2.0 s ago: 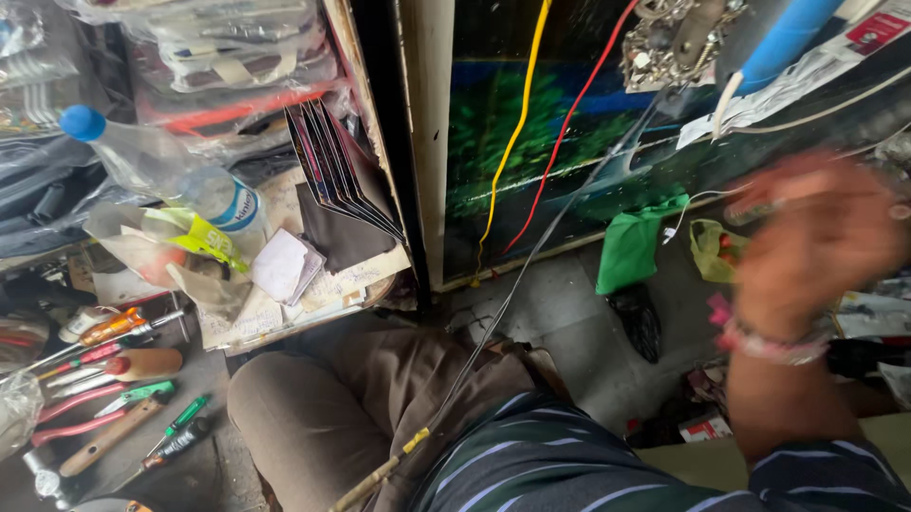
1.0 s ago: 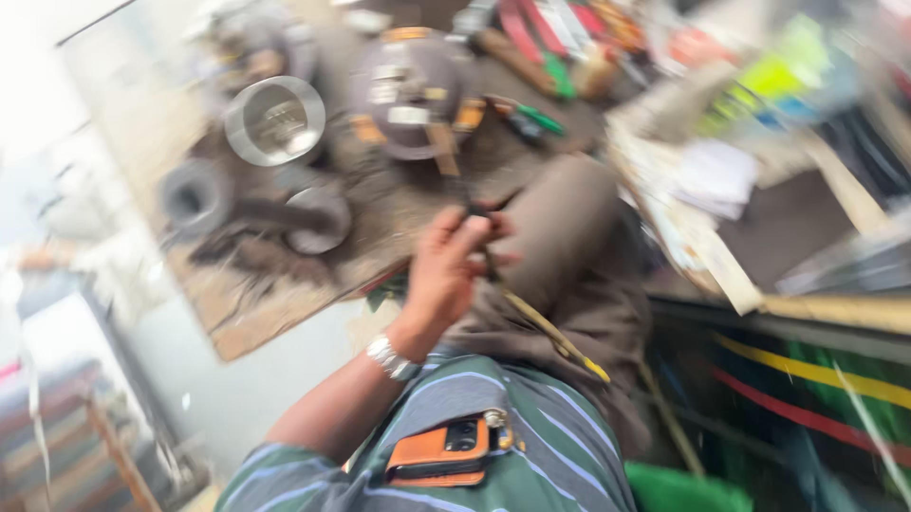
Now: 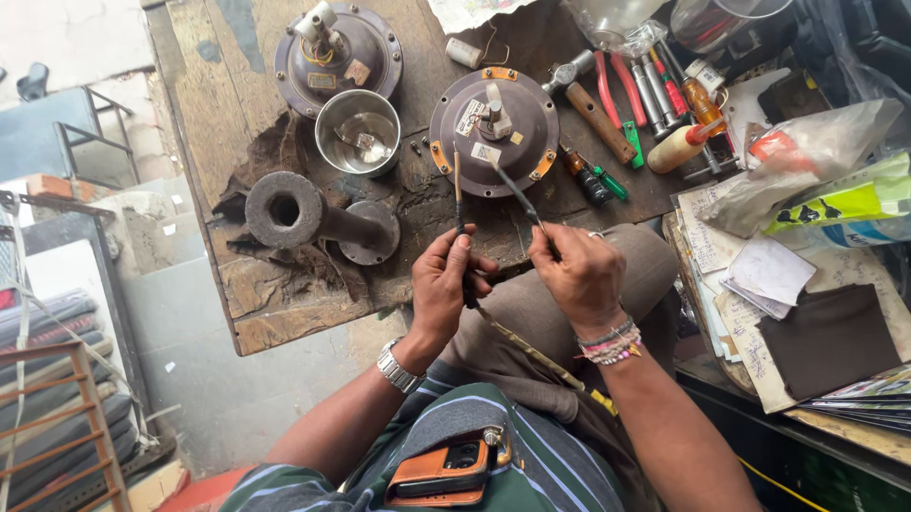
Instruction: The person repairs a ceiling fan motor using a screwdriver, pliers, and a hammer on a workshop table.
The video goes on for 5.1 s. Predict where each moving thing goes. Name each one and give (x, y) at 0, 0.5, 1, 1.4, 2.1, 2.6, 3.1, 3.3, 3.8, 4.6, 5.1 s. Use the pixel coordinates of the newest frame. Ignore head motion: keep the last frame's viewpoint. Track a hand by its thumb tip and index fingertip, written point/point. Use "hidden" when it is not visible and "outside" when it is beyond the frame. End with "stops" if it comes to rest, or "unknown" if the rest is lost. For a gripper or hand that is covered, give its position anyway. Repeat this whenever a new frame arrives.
test probe with yellow-taped end: (474, 296) (479, 297) (492, 295) (494, 289) (488, 289) (484, 284) (489, 286) (498, 281) (505, 282) stops
test probe with black and beige tape: (557, 256) (553, 246) (549, 245) stops
left hand: (462, 240)/(474, 228) (472, 240)/(481, 228) (488, 236)/(498, 225) (490, 227)/(499, 216) (480, 228)/(487, 217) (477, 226)/(484, 217) (477, 225)/(484, 213) (487, 220)/(494, 207) (499, 215)/(508, 205) stops

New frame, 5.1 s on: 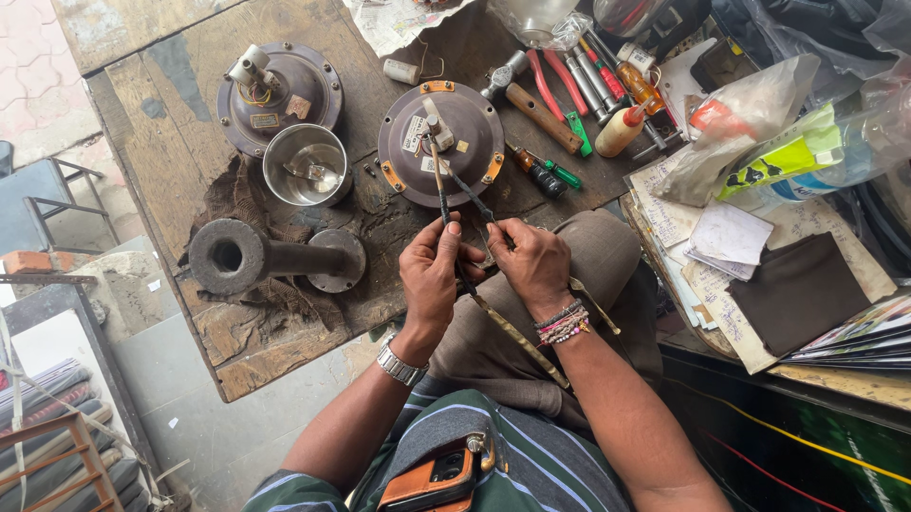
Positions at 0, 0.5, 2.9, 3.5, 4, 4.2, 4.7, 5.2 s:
test probe with yellow-taped end: (471, 290) (479, 291) (538, 350) (517, 347) (844, 383) (803, 368) (746, 387) (746, 387)
test probe with black and beige tape: (510, 243) (513, 246) (540, 331) (493, 337) (878, 376) (823, 355) hidden hidden
fan motor with orange tabs: (441, 145) (441, 145) (441, 145) (441, 145) (441, 145) (441, 145) (441, 145) (441, 165)
stack of dark printed cards: (851, 336) (851, 336) (851, 336) (851, 336) (851, 336) outside (836, 300) (836, 300)
left hand: (453, 227)/(462, 214) (463, 237)/(468, 229) (470, 281)/(456, 303) (388, 225)/(394, 228) (405, 200)/(394, 186) (416, 207)/(396, 185) (412, 208)/(370, 179) (407, 195)/(373, 167)

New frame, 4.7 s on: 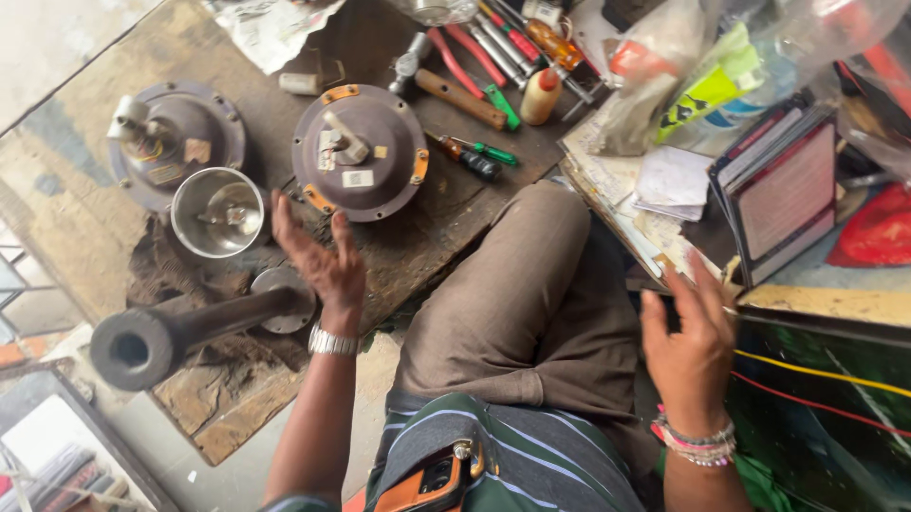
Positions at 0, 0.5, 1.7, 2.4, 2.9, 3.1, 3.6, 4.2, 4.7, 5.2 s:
fan motor with orange tabs: (360, 154) (338, 165) (324, 187) (325, 187) (322, 186) (324, 183) (326, 183) (326, 177) (327, 175) (329, 187)
screwdriver with amber and black handle: (453, 146) (453, 146) (382, 221) (316, 326) (295, 328) (239, 356) (266, 325) (227, 342) (242, 313) (270, 295)
small whitish capacitor bracket: (344, 139) (344, 139) (332, 162) (344, 153) (341, 153) (342, 148) (341, 149) (343, 142) (344, 143) (346, 158)
left hand: (334, 214)/(280, 196) (329, 202)/(284, 182) (371, 156)/(297, 136) (357, 166)/(335, 131) (355, 165)/(321, 115) (354, 164)/(317, 112) (353, 162)/(317, 114) (351, 156)/(315, 106) (352, 160)/(316, 109) (356, 178)/(317, 124)
right hand: (646, 291)/(670, 264) (464, 186)/(469, 155) (480, 191)/(479, 154) (449, 250)/(448, 229) (439, 248)/(433, 232) (429, 256)/(434, 227) (439, 244)/(431, 213) (443, 227)/(441, 190) (442, 237)/(434, 197) (443, 233)/(448, 198)

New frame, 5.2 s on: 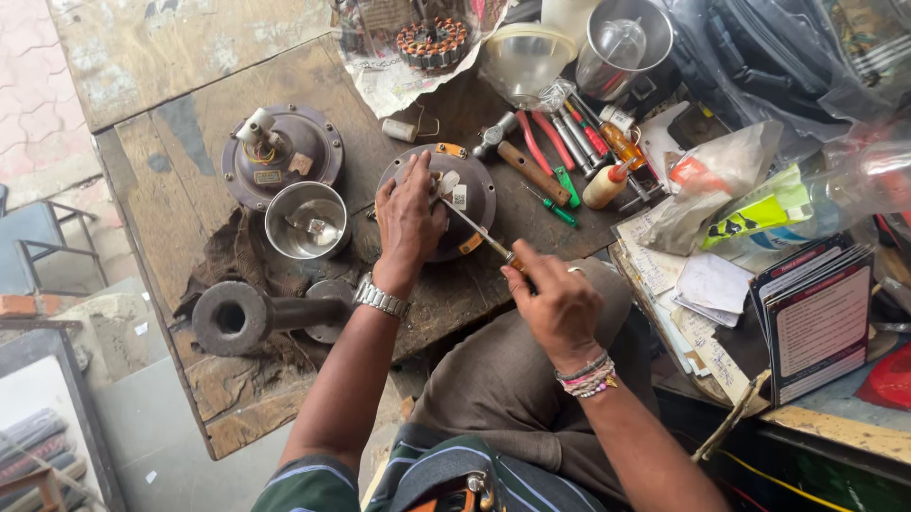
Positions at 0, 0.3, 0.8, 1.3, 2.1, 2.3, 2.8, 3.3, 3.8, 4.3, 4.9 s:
screwdriver with amber and black handle: (508, 256) (521, 237) (524, 232) (518, 237) (514, 234) (518, 232) (515, 236) (517, 236) (510, 239) (510, 242) (523, 239)
small whitish capacitor bracket: (446, 183) (443, 177) (441, 174) (440, 173) (435, 168) (435, 171) (437, 172) (439, 175) (434, 175) (437, 175) (444, 177)
left hand: (441, 203)/(424, 150) (436, 194)/(422, 152) (438, 193)/(414, 148) (439, 192)/(413, 148) (437, 185)/(411, 144) (437, 188)/(414, 151) stops
right hand: (513, 269)/(527, 238) (553, 249)/(576, 225) (570, 253)/(578, 226) (565, 255)/(563, 235) (556, 260)/(567, 234) (569, 259)/(570, 229) (550, 263)/(572, 227) (564, 264)/(575, 225) (556, 259)/(563, 229) (542, 270)/(568, 229) (569, 268)/(594, 222)

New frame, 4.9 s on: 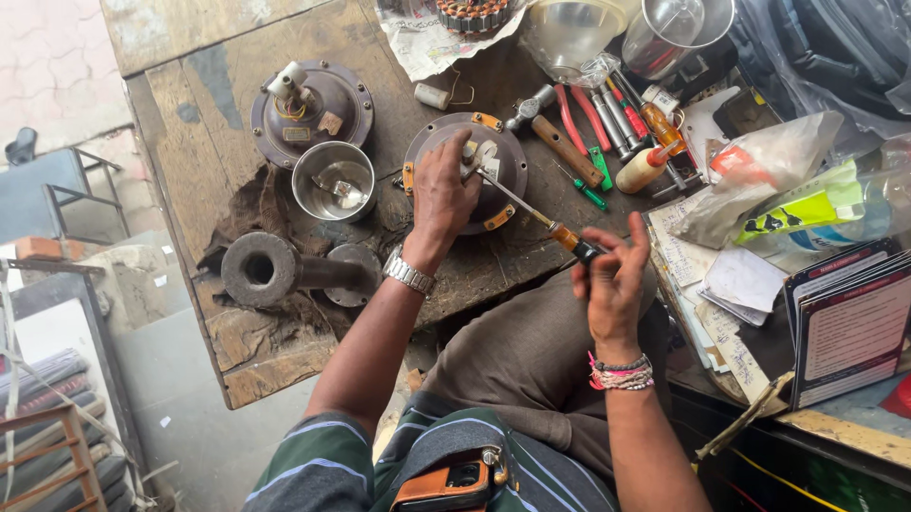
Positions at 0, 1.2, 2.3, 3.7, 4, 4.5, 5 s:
screwdriver with amber and black handle: (554, 226) (615, 218) (584, 225) (517, 242) (513, 238) (496, 235) (499, 231)
small whitish capacitor bracket: (480, 155) (438, 218) hidden (390, 210) stops
left hand: (474, 173)/(468, 130) (450, 227)/(434, 212) (467, 149)/(456, 126) (477, 154)/(469, 141) (477, 154)/(470, 142) (465, 151)/(458, 140) (468, 150)/(462, 140)
right hand: (599, 260)/(628, 216) (649, 258)/(647, 242) (595, 274)/(599, 238) (523, 275)/(531, 242) (516, 270)/(528, 239) (505, 241)/(496, 243) (494, 245)/(508, 234)

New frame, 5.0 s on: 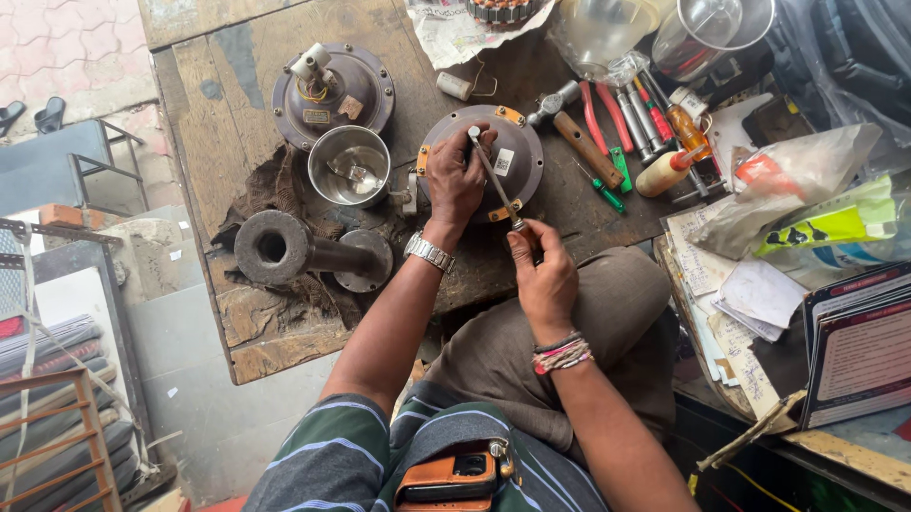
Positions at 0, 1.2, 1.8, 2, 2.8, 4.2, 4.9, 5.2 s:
screwdriver with amber and black handle: (517, 222) (508, 225) (515, 238) (515, 237) (536, 240) (508, 225) (517, 232) (524, 238)
right hand: (511, 235)/(525, 225) (499, 237)/(511, 208) (511, 256)/(521, 226) (510, 255)/(521, 226) (532, 262)/(541, 231) (503, 239)/(508, 209) (515, 250)/(523, 221) (518, 254)/(528, 226)

